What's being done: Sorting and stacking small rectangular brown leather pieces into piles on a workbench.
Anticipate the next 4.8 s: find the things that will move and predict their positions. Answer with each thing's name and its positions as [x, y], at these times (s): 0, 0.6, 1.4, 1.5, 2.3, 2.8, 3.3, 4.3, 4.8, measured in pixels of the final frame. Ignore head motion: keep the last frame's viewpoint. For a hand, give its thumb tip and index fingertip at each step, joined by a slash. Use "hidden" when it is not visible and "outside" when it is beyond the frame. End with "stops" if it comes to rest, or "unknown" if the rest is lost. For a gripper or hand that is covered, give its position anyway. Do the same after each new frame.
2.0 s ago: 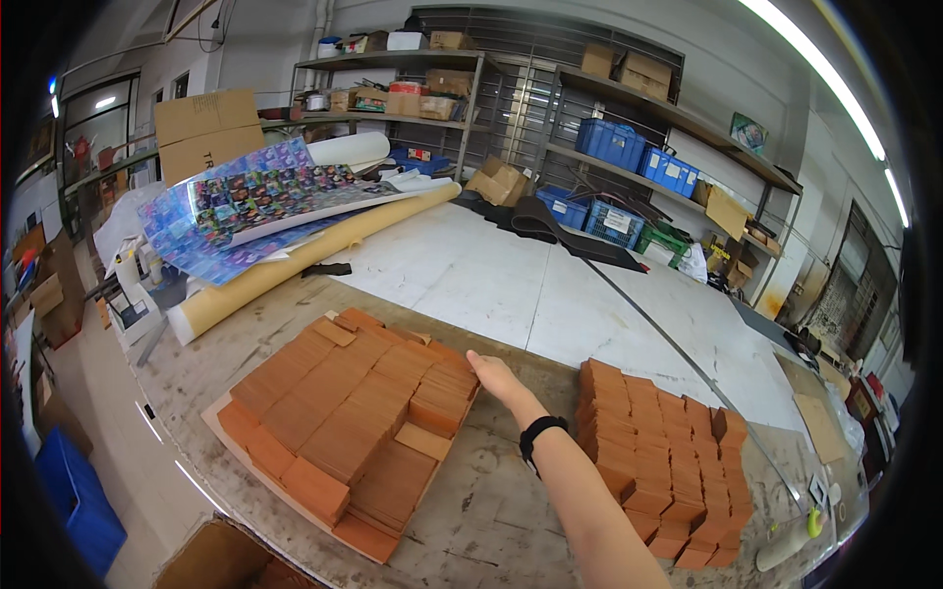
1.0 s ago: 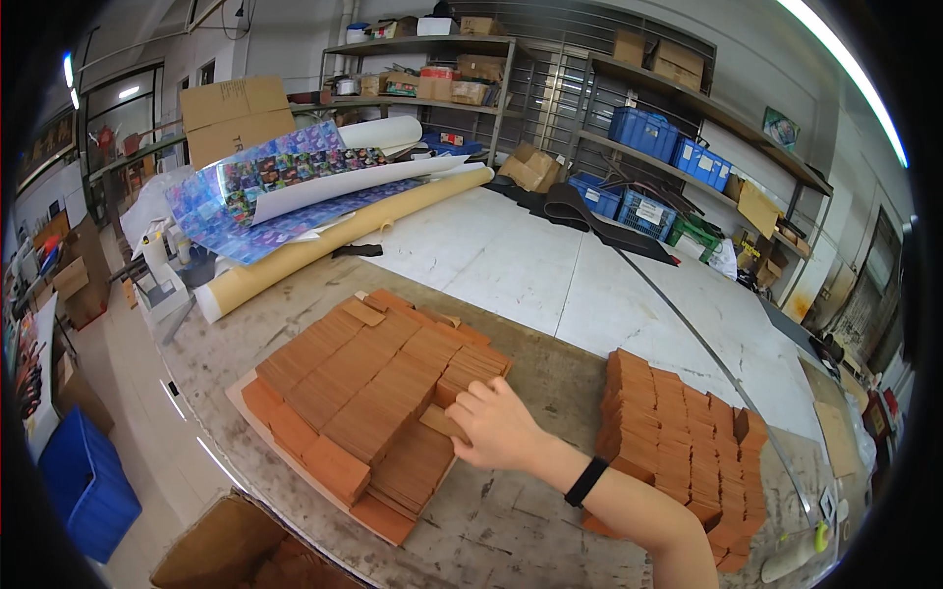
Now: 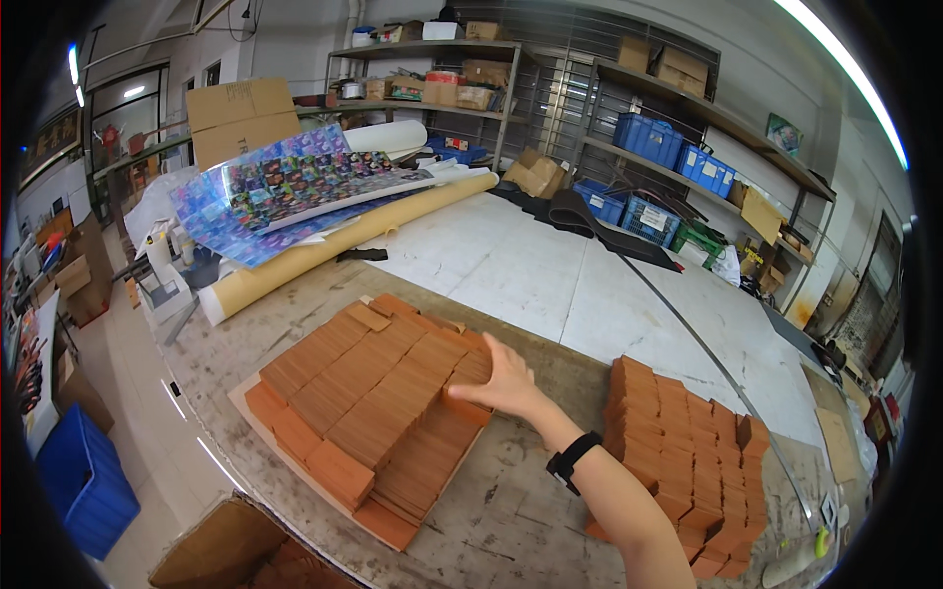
stack of brown leather pieces: [470, 381] [467, 385] [465, 386] [464, 387] outside outside outside stops
left hand: outside outside outside outside outside/[570, 581] outside outside/[605, 586] outside/[598, 588] outside/[597, 588]
right hand: [452, 389]/[488, 337] [451, 390]/[476, 343] [467, 416]/[466, 356] [467, 418]/[467, 357] outside/[634, 526] outside outside/[651, 586] outside outside

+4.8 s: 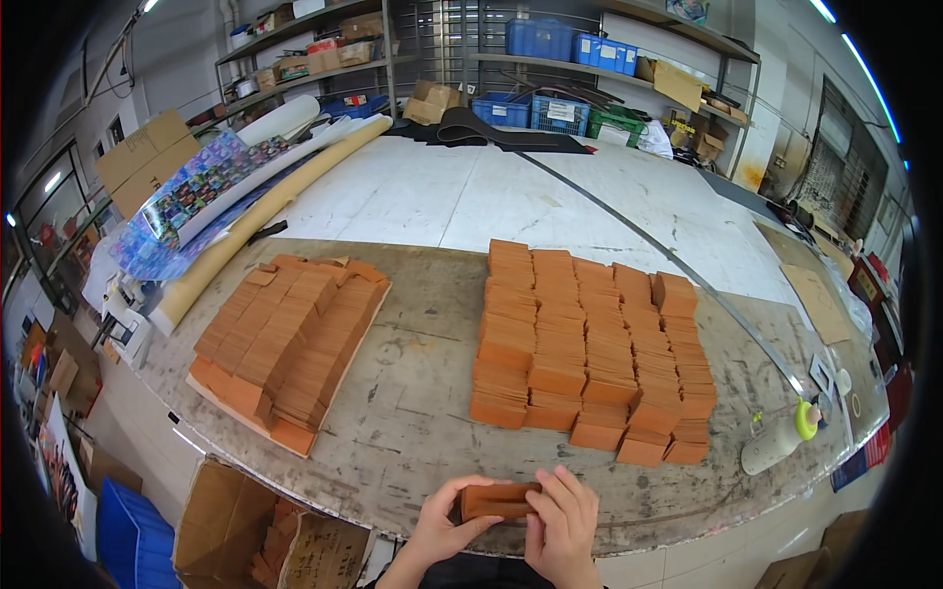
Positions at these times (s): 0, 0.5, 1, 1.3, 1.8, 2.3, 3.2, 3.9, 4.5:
right hand: [538, 509]/[537, 495] [527, 515]/[521, 505] [535, 523]/[529, 517] [567, 523]/[569, 513] [498, 544]/[492, 531] [534, 523]/[536, 509] [532, 521]/[531, 507] [531, 531]/[533, 518] [533, 528]/[532, 519]

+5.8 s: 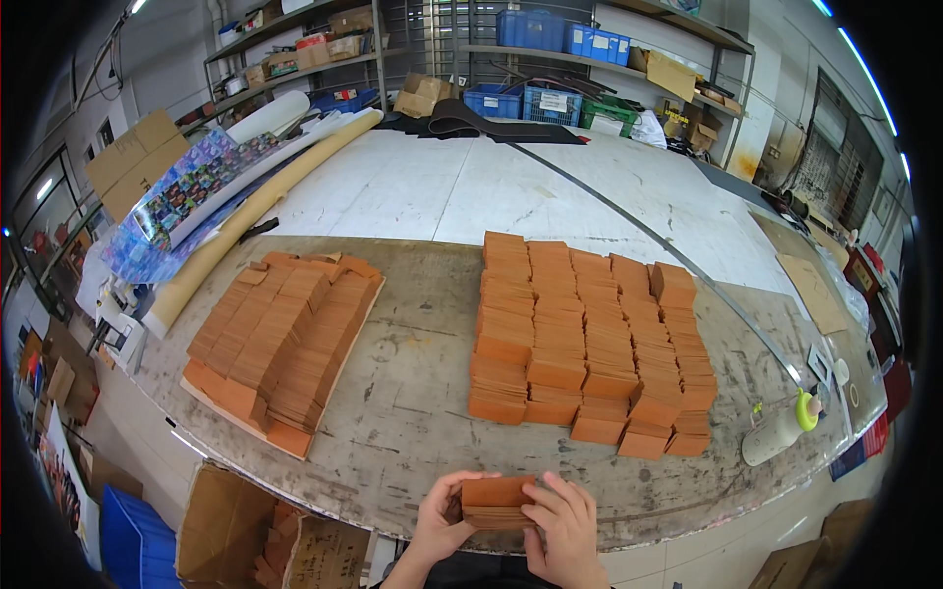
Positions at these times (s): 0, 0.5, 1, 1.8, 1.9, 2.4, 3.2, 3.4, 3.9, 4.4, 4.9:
right hand: [528, 526]/[528, 507] [531, 527]/[530, 509] [532, 521]/[528, 500] [532, 526]/[530, 502] [532, 525]/[530, 501] [533, 534]/[531, 508] [530, 541]/[532, 514] [529, 538]/[529, 512] [526, 549]/[523, 519] [534, 541]/[529, 517] [530, 542]/[530, 514]

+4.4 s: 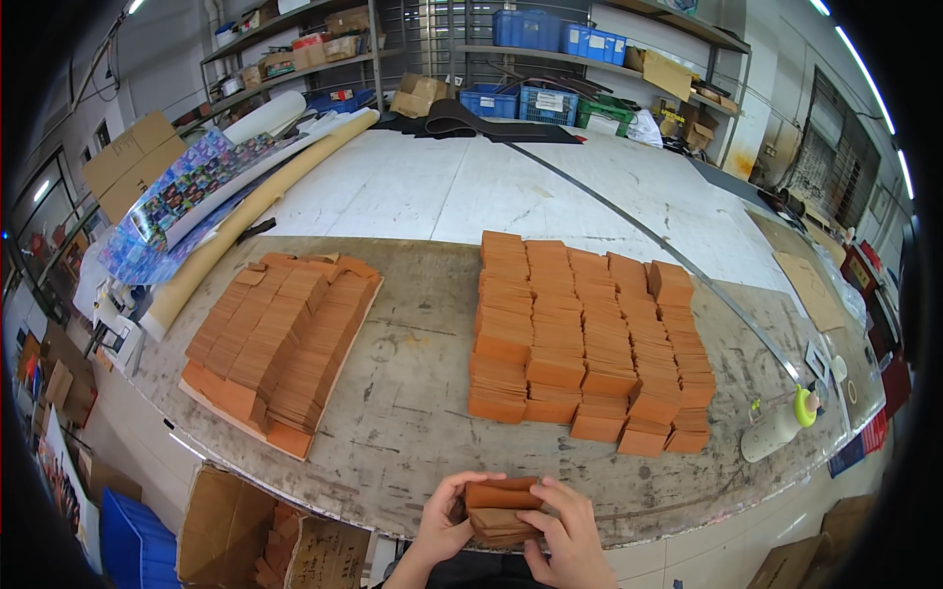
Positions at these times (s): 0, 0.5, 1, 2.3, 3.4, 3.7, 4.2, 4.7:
stack of brown leather pieces: [502, 508] [500, 508] [500, 510] [494, 497] [491, 491] [493, 488] [485, 497] [496, 502]
small bundle of brown leather pieces: hidden hidden hidden [620, 483] [669, 309] [664, 304] [678, 303] [678, 303]
left hand: [493, 513]/[483, 476] [492, 516]/[484, 480] [492, 516]/[482, 478] [493, 511]/[482, 472] [480, 498]/[479, 474] [481, 495]/[480, 472] [477, 504]/[475, 480] [494, 520]/[488, 486]
right hand: [536, 540]/[531, 516] [532, 541]/[532, 513] [537, 538]/[537, 510] [625, 500]/[630, 471] [685, 316]/[690, 280] [677, 310]/[685, 295] [649, 400]/[657, 356] [530, 517]/[537, 478]

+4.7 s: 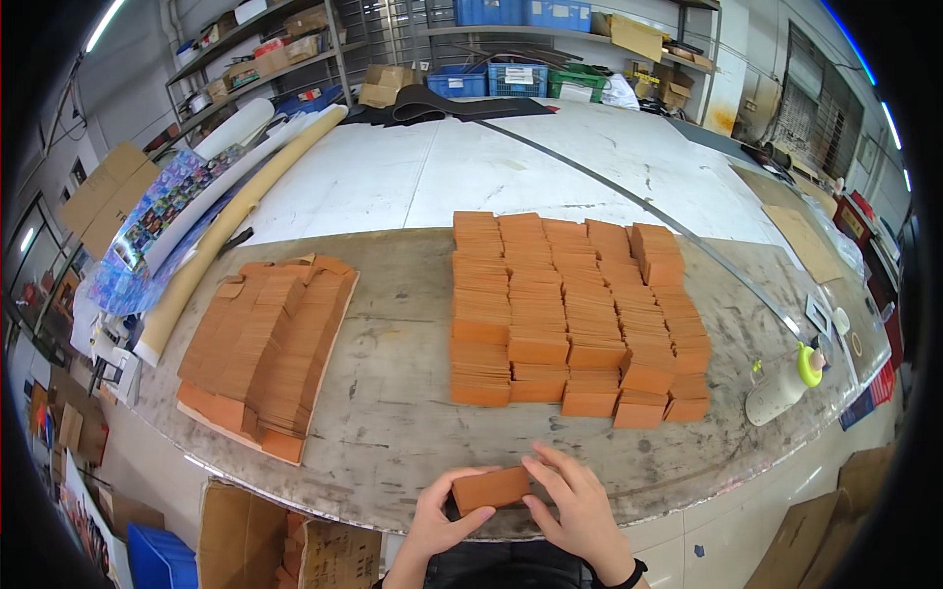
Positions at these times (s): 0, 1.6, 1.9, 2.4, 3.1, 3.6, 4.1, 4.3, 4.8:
right hand: [527, 502]/[529, 461] [533, 496]/[529, 467] [532, 495]/[528, 470] [523, 486]/[517, 462] [528, 504]/[529, 495] stops

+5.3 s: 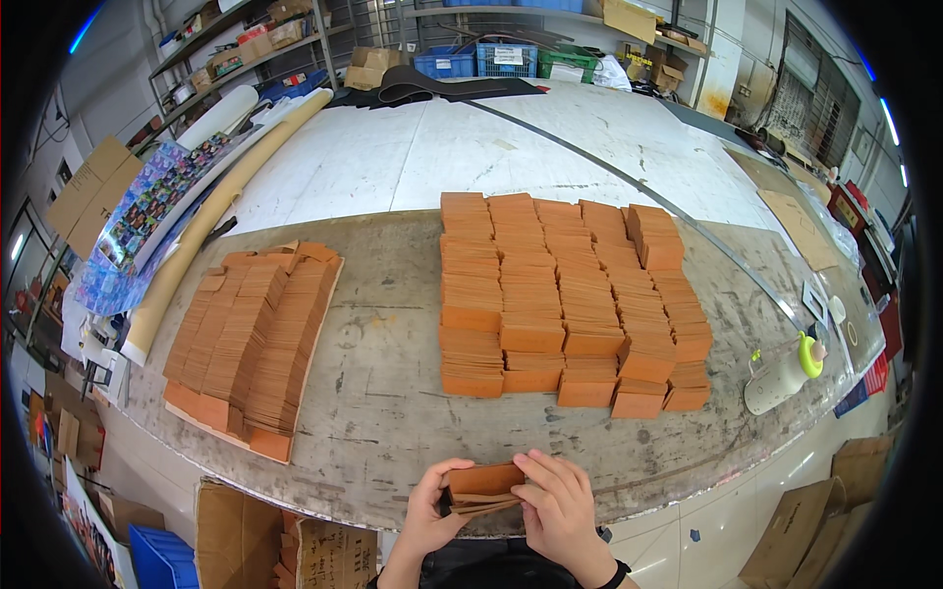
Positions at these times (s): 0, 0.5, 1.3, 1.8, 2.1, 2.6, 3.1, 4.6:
left hand: [482, 507]/[465, 464] [481, 506]/[466, 463] [489, 507]/[468, 464] [480, 501]/[466, 462] [479, 501]/[467, 464] [479, 502]/[467, 464] [477, 503]/[466, 468] [384, 505]/[365, 482]
right hand: [528, 499]/[519, 487] [529, 500]/[518, 490] [528, 516]/[519, 502] [530, 514]/[522, 501] [530, 497]/[518, 486] [527, 501]/[516, 490] [528, 503]/[515, 492] [617, 482]/[625, 466]

